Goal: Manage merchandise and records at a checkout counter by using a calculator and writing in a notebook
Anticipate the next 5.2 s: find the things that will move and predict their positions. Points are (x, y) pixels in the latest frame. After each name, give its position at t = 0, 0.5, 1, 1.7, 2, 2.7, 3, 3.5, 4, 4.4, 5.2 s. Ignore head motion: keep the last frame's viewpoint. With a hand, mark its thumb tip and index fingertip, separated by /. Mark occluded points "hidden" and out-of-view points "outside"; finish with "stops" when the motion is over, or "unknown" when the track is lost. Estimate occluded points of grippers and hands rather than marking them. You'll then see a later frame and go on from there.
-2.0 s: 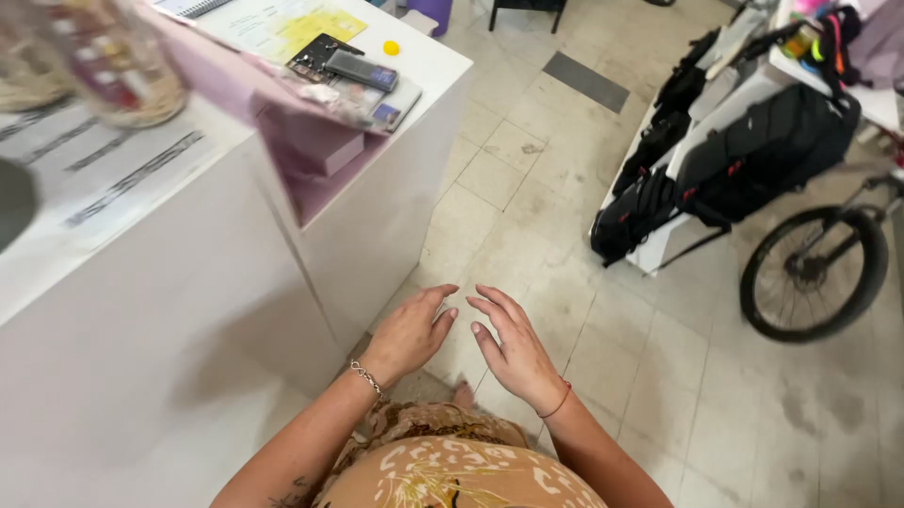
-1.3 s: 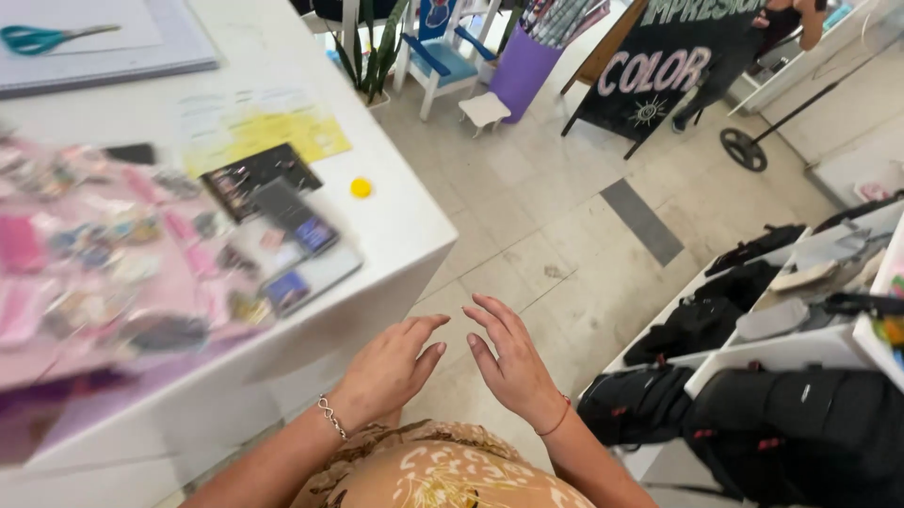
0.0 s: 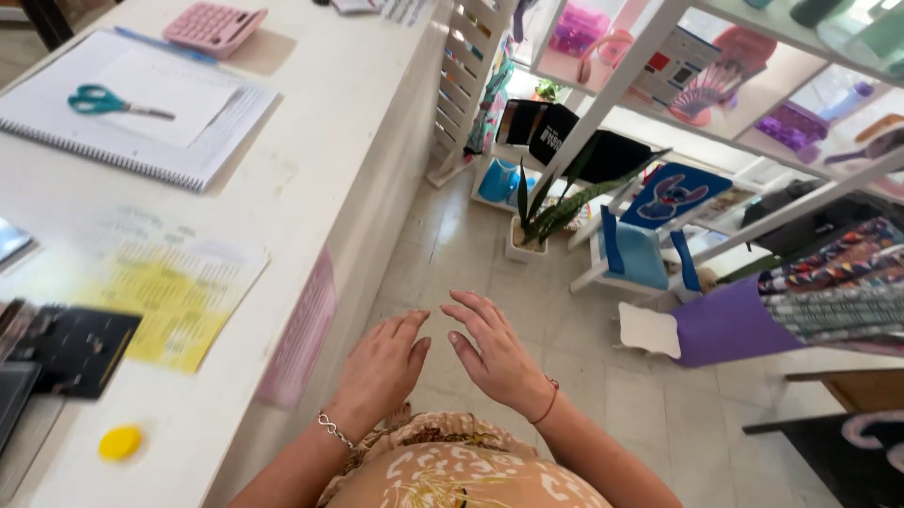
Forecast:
left hand: (426, 342)/(425, 313) (467, 173)/(456, 150) (455, 77)/(439, 60) (365, 11)/outside (382, 5)/outside outside (372, 1)/outside outside outside outside outside
right hand: (453, 337)/(443, 308) (490, 164)/(479, 145) (483, 64)/(471, 46) outside outside outside outside outside outside outside outside

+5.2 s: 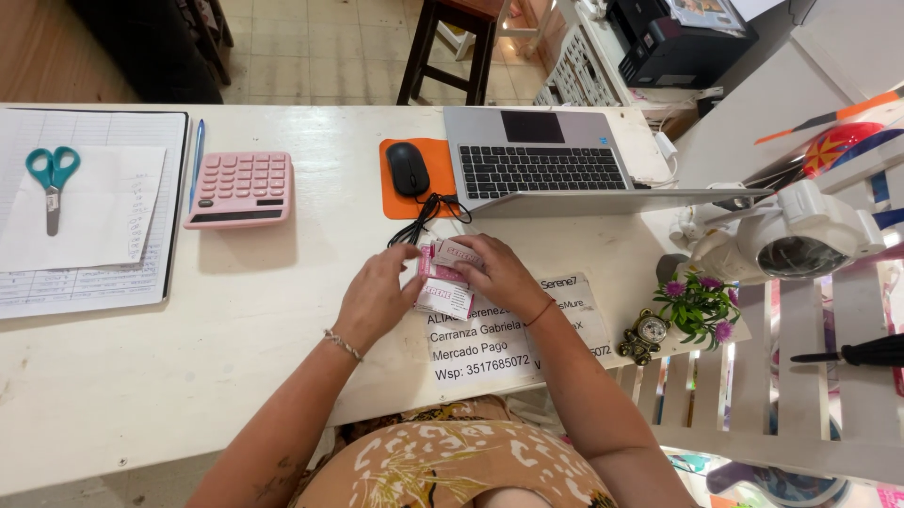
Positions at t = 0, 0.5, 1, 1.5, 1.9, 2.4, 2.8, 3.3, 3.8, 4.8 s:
stack of white business cards: (445, 298) (453, 291) (449, 288) (437, 289) (436, 310) (430, 323) (430, 321) (429, 319) (428, 302) (451, 244)
stack of pink business cards: (436, 264) (436, 264) (436, 264) (436, 264) (436, 264) (436, 264) (445, 264) (444, 262) (447, 267) (503, 260)
left hand: (419, 280)/(418, 256) (413, 309)/(420, 296) (411, 297)/(417, 290) (432, 286)/(409, 264) (421, 323)/(423, 291) (415, 338)/(425, 297) (409, 333)/(422, 313) (408, 326)/(421, 312) (408, 311)/(422, 291) (433, 253)/(448, 234)
right hand: (455, 267)/(449, 238) (459, 293)/(456, 261) (444, 318)/(450, 259) (449, 302)/(439, 267) (449, 326)/(437, 286) (439, 338)/(429, 306) (454, 290)/(452, 267) (457, 278)/(442, 255) (477, 262)/(458, 247) (517, 275)/(513, 261)

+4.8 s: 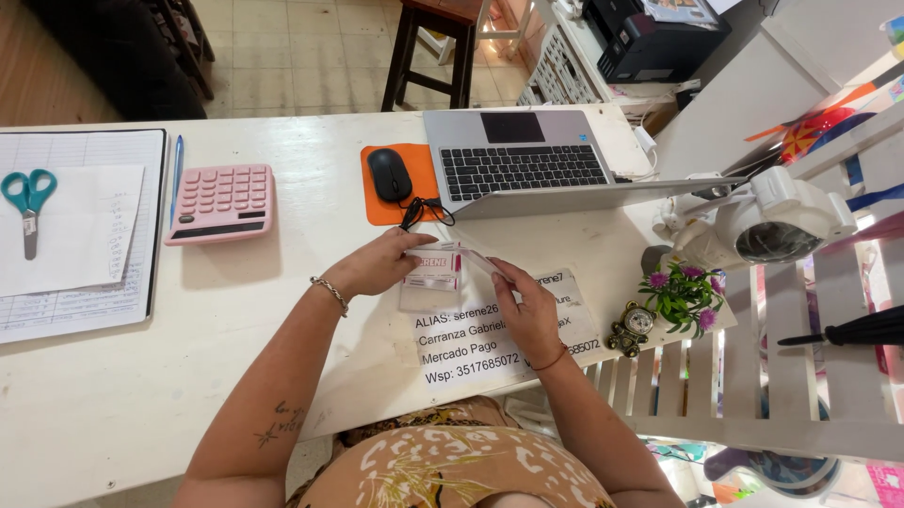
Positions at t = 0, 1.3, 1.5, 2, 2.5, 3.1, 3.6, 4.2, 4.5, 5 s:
stack of white business cards: (432, 250) (439, 271) (438, 271) (429, 263) (429, 263) (429, 263) (429, 263) (454, 256) (469, 247) (473, 243)
stack of pink business cards: (483, 264) (484, 273) (482, 272) (447, 277) (436, 283) (429, 294) (428, 295) (456, 283) (475, 273) (478, 269)
clear plastic card holder: (431, 282) (431, 282) (431, 282) (431, 282) (431, 282) (431, 282) (431, 282) (454, 273) (472, 264) (475, 260)
left hand: (414, 259)/(430, 240) (431, 291)/(448, 255) (431, 290)/(448, 256) (424, 268)/(418, 252) (408, 288)/(416, 262) (400, 285)/(407, 275) (393, 294)/(391, 266) (429, 299)/(420, 256) (453, 295)/(443, 251) (460, 290)/(449, 252)
right hand: (499, 277)/(495, 264) (496, 280)/(490, 265) (494, 279)/(489, 266) (466, 292)/(451, 283) (460, 288)/(457, 264) (454, 292)/(447, 275) (449, 302)/(457, 272) (468, 306)/(482, 251) (487, 297)/(497, 242) (493, 292)/(505, 238)

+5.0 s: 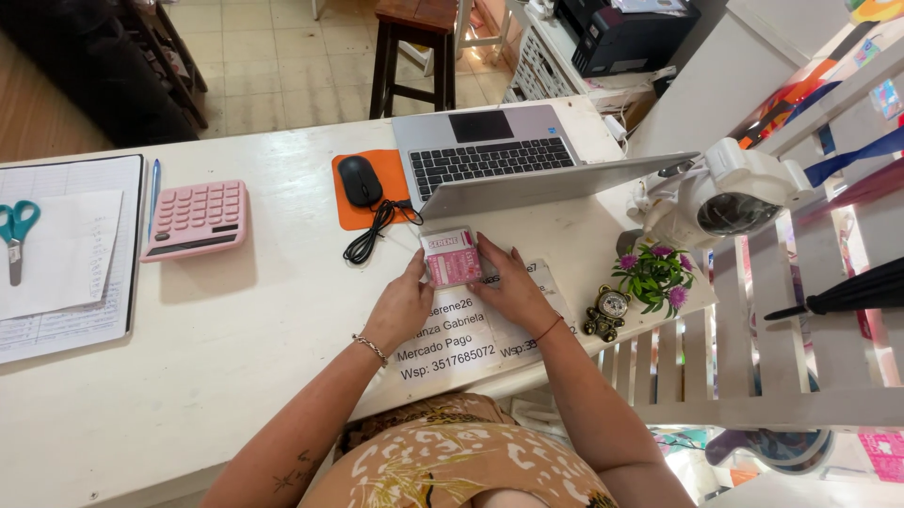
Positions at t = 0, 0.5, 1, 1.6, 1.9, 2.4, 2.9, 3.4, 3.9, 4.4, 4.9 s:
left hand: (431, 287)/(420, 251) (512, 306)/(525, 277) (591, 321)/(590, 285) (585, 309)/(582, 279) (576, 311)/(577, 275) (419, 348)/(414, 319) outside/(90, 476) outside outside outside outside
right hand: (468, 288)/(477, 234) (540, 317)/(542, 300) (609, 341)/(628, 338) (601, 330)/(623, 319) (603, 330)/(622, 324) (438, 349)/(441, 342) (127, 481)/(125, 480) outside outside outside outside

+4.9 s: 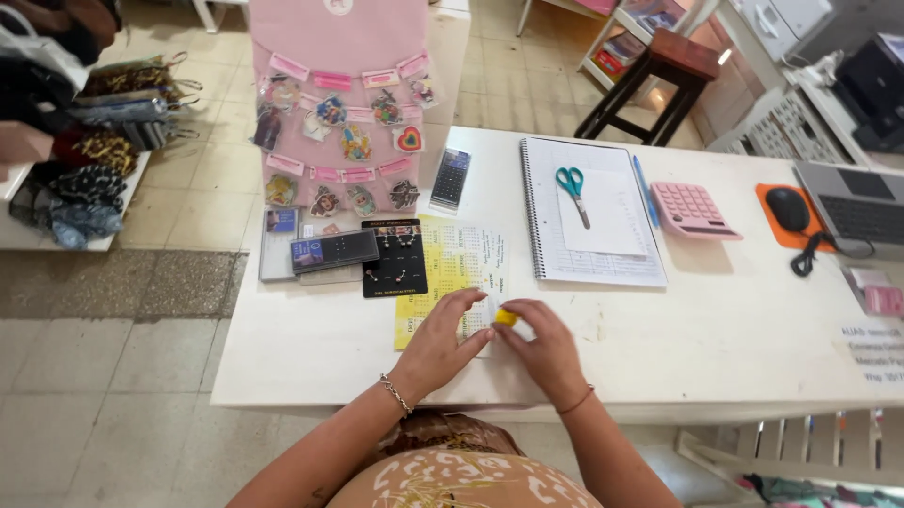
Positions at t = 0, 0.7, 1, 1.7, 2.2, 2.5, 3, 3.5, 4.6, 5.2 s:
yellow bottle cap: (506, 316) (538, 307) stops
gray stud case with blue label: (335, 251) (335, 254) (340, 254) (343, 253) (335, 264) (333, 278) (340, 272) (337, 277) (335, 275) (314, 275)
left hand: (491, 336)/(483, 295) (314, 282)/(293, 244) (320, 281)/(304, 230) (323, 283)/(317, 243) (318, 299)/(293, 255) (292, 304)/(293, 281) (305, 308)/(305, 277) (317, 322)/(297, 267) (306, 298)/(293, 248) (272, 276)/(264, 240)
right hand: (499, 327)/(502, 307) (449, 304)/(459, 276) (364, 275)/(371, 237) (352, 259)/(360, 229) (351, 251)/(361, 227) (347, 259)/(353, 234) (348, 255)/(357, 222) (331, 290)/(347, 229) (339, 299)/(332, 264) (316, 314)/(314, 270)

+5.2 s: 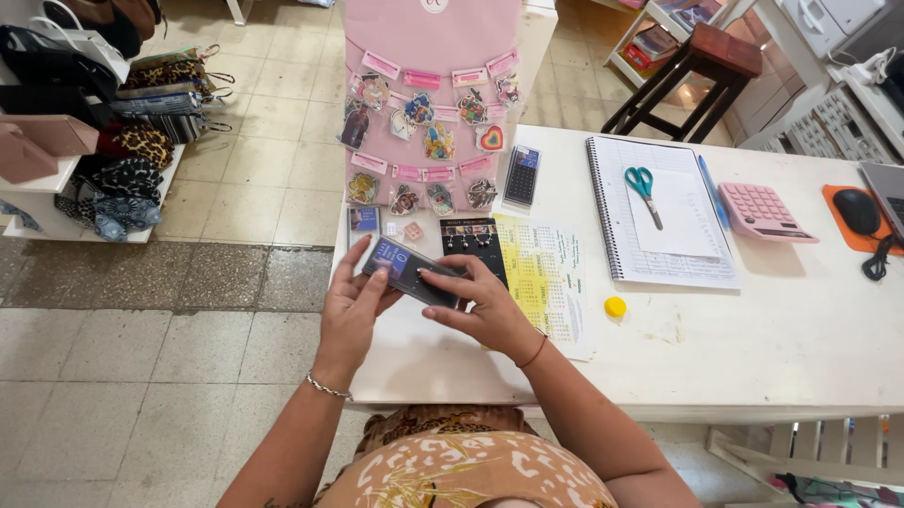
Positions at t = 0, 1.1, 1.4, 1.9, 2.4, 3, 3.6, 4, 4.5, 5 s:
gray stud case with blue label: (414, 274) (364, 335) (363, 324) (355, 321) stops
black stud case with blue label: (521, 176) (521, 176) (521, 176) (521, 176) (521, 176) (521, 176) (534, 165) (542, 177) (576, 232) (552, 260)
left hand: (380, 274)/(368, 239) (351, 329)/(342, 304) (357, 310)/(342, 271) (370, 319)/(360, 268) (371, 322)/(361, 269) (467, 280)/(471, 237) (542, 204)/(536, 165) (538, 202)/(537, 169) (556, 265)/(563, 220) (537, 292)/(541, 247)
right hand: (427, 313)/(425, 269) (377, 377)/(376, 334) (380, 363)/(378, 318) (386, 334)/(410, 279) (388, 329)/(409, 279) (461, 301)/(474, 258) (548, 241)/(557, 216) (555, 239)/(568, 213) (560, 246)/(592, 205) (548, 260)/(564, 228)

